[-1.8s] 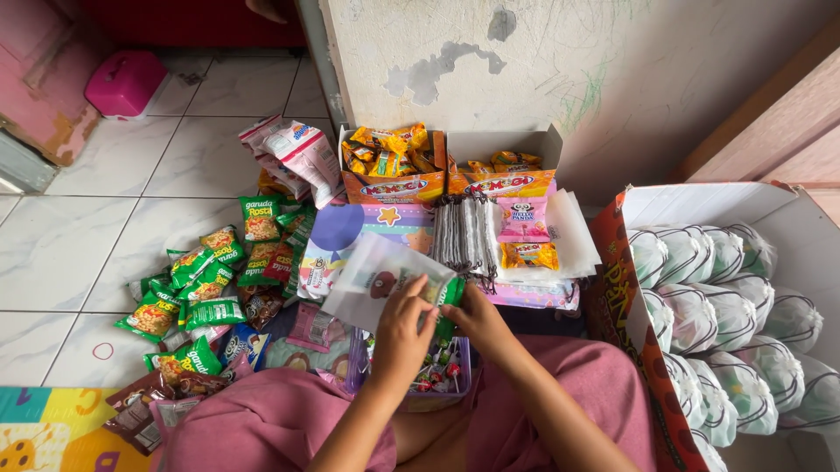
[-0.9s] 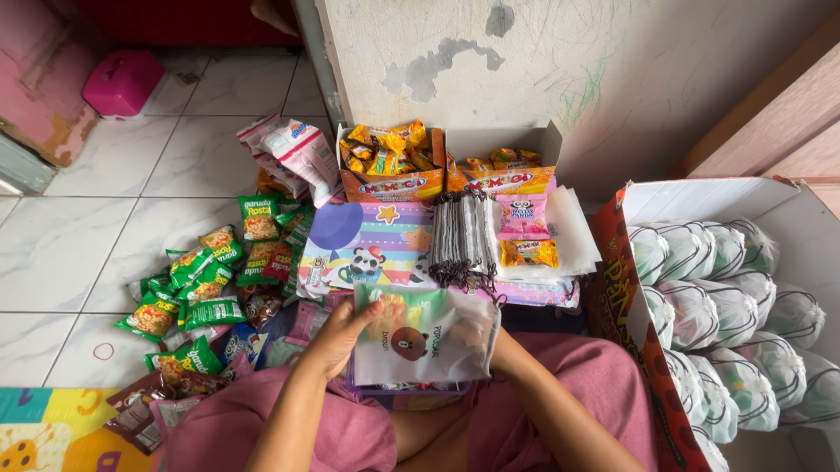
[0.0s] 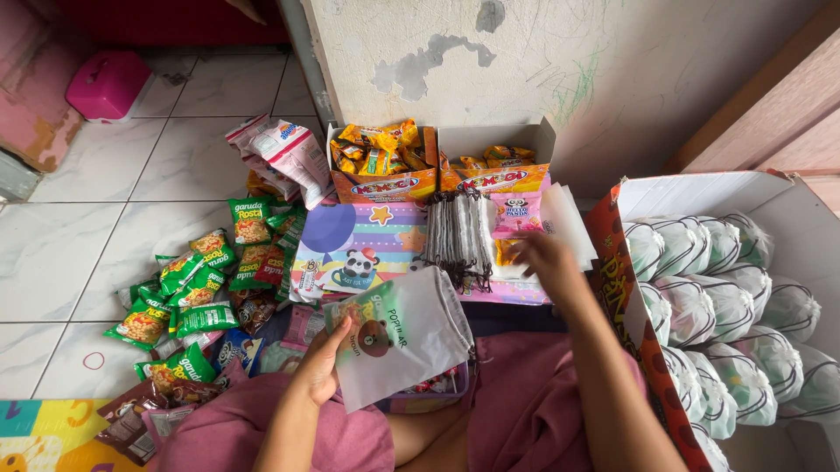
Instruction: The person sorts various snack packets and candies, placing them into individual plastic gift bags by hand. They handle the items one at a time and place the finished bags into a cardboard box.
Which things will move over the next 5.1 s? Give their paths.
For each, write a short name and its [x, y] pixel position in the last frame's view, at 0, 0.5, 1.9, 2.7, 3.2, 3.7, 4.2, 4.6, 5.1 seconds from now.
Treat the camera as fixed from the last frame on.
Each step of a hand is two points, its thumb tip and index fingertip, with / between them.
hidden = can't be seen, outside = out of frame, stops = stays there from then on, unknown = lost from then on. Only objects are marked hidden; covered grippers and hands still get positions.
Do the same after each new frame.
translucent drawstring gift bag with bear print: [398, 336] [404, 327] [412, 308] [436, 321] [426, 328] [424, 320] [428, 323] [439, 329] [447, 327]
green Garuda Rosta snack packet: [361, 321] [368, 317] [377, 298] [410, 302] [402, 308] [395, 309] [400, 325] hidden hidden
small yellow Momogi snack packet: [511, 252] [521, 250] [505, 257] [427, 350] [409, 361] [401, 356] [412, 373] hidden hidden
left hand: [349, 318]/[357, 319] [355, 312]/[367, 310] [355, 302]/[379, 298] [390, 292]/[403, 302] [376, 301]/[384, 309] [366, 300]/[379, 307] [373, 312]/[397, 318] [377, 324]/[418, 314] [381, 339]/[435, 312]
right hand: [519, 248]/[510, 241] [540, 246]/[553, 253] [531, 249]/[525, 242] [460, 312]/[448, 299] [448, 321]/[434, 310] [461, 314]/[446, 308] [455, 295]/[438, 277] [452, 322]/[432, 297] [453, 315]/[424, 293]

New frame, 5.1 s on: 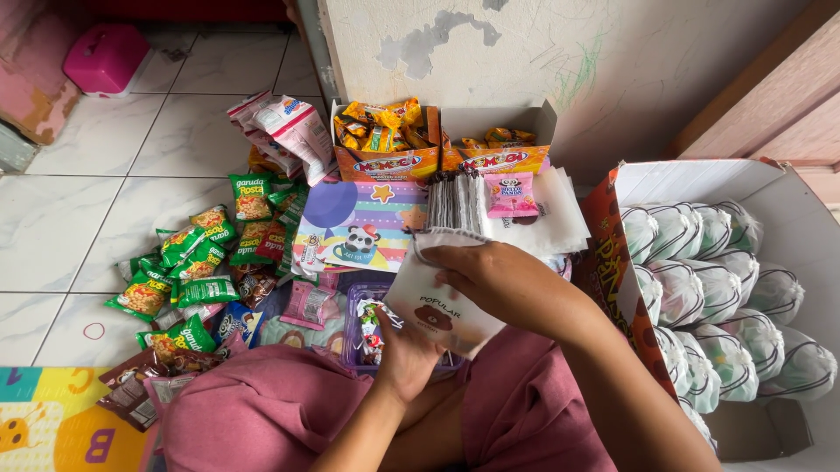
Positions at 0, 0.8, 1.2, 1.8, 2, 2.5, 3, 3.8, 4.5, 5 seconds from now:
translucent drawstring gift bag with bear print: [444, 296] [451, 359] [456, 334] [447, 317] [446, 313] [457, 332] [484, 358] [496, 361] [486, 357] [481, 353]
green Garuda Rosta snack packet: hidden [433, 360] [429, 351] [425, 336] [426, 333] [433, 351] [438, 357] hidden hidden hidden
small yellow Momogi snack packet: hidden [414, 312] [410, 304] [403, 290] [403, 289] [415, 300] hidden hidden hidden hidden
pink Hello Panda packet: [511, 194] [511, 194] [503, 194] [556, 227] [557, 276] [494, 327] [484, 356] [463, 353] [449, 342] [442, 335]
left hand: [379, 310]/[432, 286] [396, 345]/[421, 335] [391, 324]/[417, 318] [383, 317]/[412, 309] [384, 317]/[410, 308] [396, 326]/[418, 314] [420, 334]/[439, 325] [424, 327]/[452, 317] [439, 338]/[442, 313] [439, 356]/[429, 304]
right hand: [450, 278]/[423, 259] [545, 221]/[533, 218] [514, 187]/[533, 175] [567, 231]/[578, 213] [569, 286]/[579, 263] [529, 330]/[528, 322] [528, 364]/[507, 334] [500, 357]/[484, 333] [473, 347]/[459, 331] [465, 340]/[452, 329]

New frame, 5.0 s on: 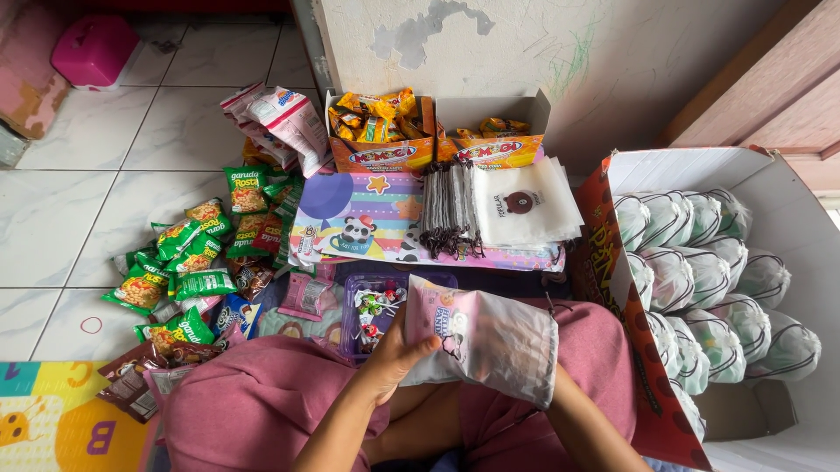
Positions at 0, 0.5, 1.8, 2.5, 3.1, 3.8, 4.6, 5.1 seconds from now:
translucent drawstring gift bag with bear print: [478, 338] [422, 321] [389, 317] [453, 332] [468, 338] [469, 337] [425, 295] [407, 267]
pink Hello Panda packet: [440, 321] [382, 313] [349, 314] [420, 316] [432, 316] [436, 315] [390, 295] [375, 280]
left hand: [437, 341]/[426, 291] [371, 329]/[394, 319] [343, 333]/[347, 307] [414, 336]/[409, 301] [427, 332]/[420, 301] [424, 327]/[418, 297] [392, 318]/[372, 285] [384, 299]/[342, 258]
right hand: [462, 326]/[449, 315] [489, 310]/[473, 303] [466, 286]/[467, 271] [479, 354]/[465, 328] [477, 346]/[466, 330] [498, 340]/[487, 337] [492, 325]/[491, 281] [448, 262]/[443, 242]

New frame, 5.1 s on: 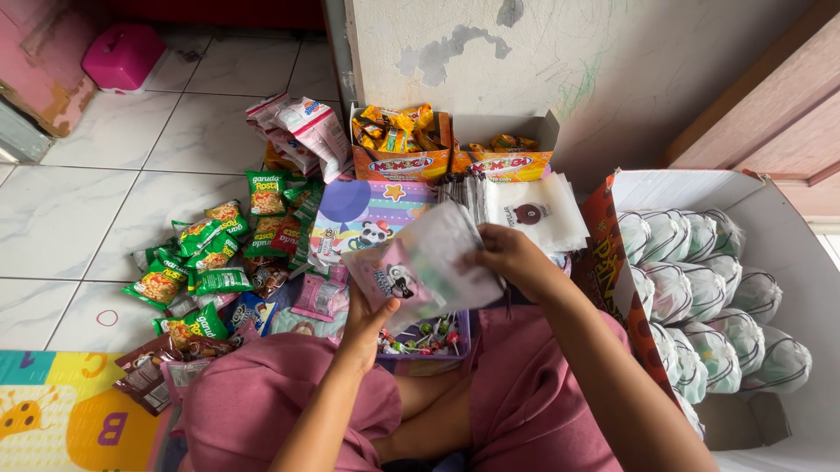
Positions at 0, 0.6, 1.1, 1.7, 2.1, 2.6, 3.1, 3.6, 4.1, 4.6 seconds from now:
translucent drawstring gift bag with bear print: [423, 266] [392, 225] [392, 225] [390, 228] [394, 233] [395, 237] [397, 238] [391, 231] stops
left hand: [401, 294]/[359, 257] [369, 273]/[345, 219] [364, 290]/[389, 249] [371, 291]/[389, 251] [364, 297]/[369, 279] [363, 303]/[357, 294] [344, 299]/[342, 295] [295, 292]/[294, 288] [313, 302]/[317, 274] [319, 300]/[329, 280]
right hand: [462, 261]/[458, 243] [402, 250]/[404, 248] [414, 278]/[389, 251] [416, 281]/[390, 253] [434, 293]/[436, 264] [441, 291]/[444, 286] [459, 297]/[461, 298] [483, 284]/[484, 286] [417, 291]/[416, 250] [386, 288]/[360, 259]

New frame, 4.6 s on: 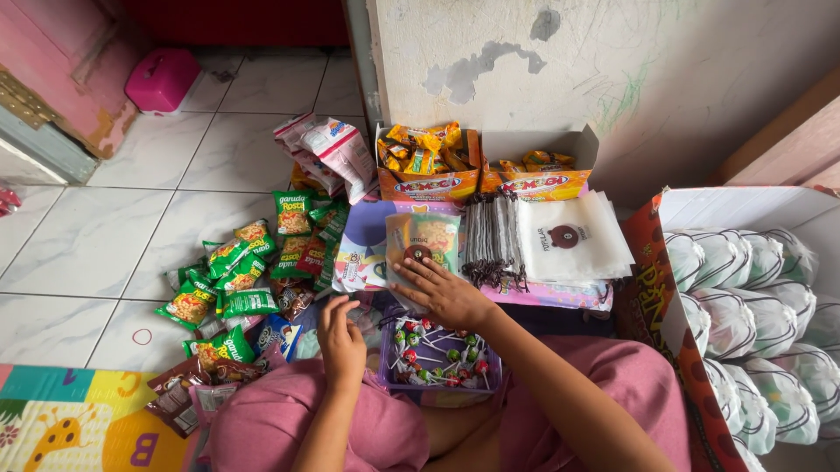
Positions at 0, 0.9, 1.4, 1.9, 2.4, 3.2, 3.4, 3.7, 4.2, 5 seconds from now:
translucent drawstring gift bag with bear print: [423, 253] [433, 255] [687, 379] [804, 464] outside outside outside outside outside outside
left hand: [347, 327]/[358, 307] [350, 327]/[362, 308] [352, 326]/[366, 309] [356, 328]/[369, 318] [358, 332]/[373, 323] [361, 330]/[376, 323] [363, 329]/[379, 322] [363, 330]/[378, 325] [364, 332]/[379, 326] [370, 329]/[382, 326]
right hand: [416, 315]/[389, 286] [441, 303]/[410, 276] [759, 373]/[734, 344] [822, 454]/[817, 441] outside [798, 465]/outside [779, 452]/outside [787, 457]/outside outside [517, 236]/[536, 226]

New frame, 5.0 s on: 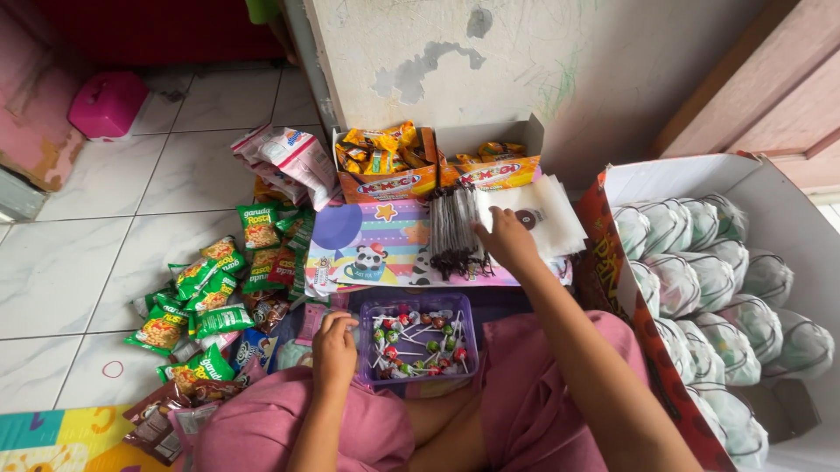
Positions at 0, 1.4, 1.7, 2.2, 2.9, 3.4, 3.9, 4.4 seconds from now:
stack of empty drawstring gift bags: [525, 219] [524, 221] [506, 209] [390, 228] stops
green Garuda Rosta snack packet: [159, 330] [159, 330] [159, 330] [159, 330] [159, 330] [159, 330] [179, 325] [271, 275]
left hand: [345, 331]/[356, 327] [345, 330]/[359, 323] [346, 328]/[360, 323] [347, 330]/[360, 324] [350, 328]/[360, 324] [266, 291]/[247, 278] [174, 293]/[142, 310] [270, 282]/[275, 278]
right hand: [475, 226]/[493, 214] [484, 225]/[488, 203] [513, 198]/[512, 168] [398, 278]/[367, 260] [399, 300]/[378, 271] [411, 299]/[395, 292] [411, 293]/[398, 283] [408, 299]/[395, 289]

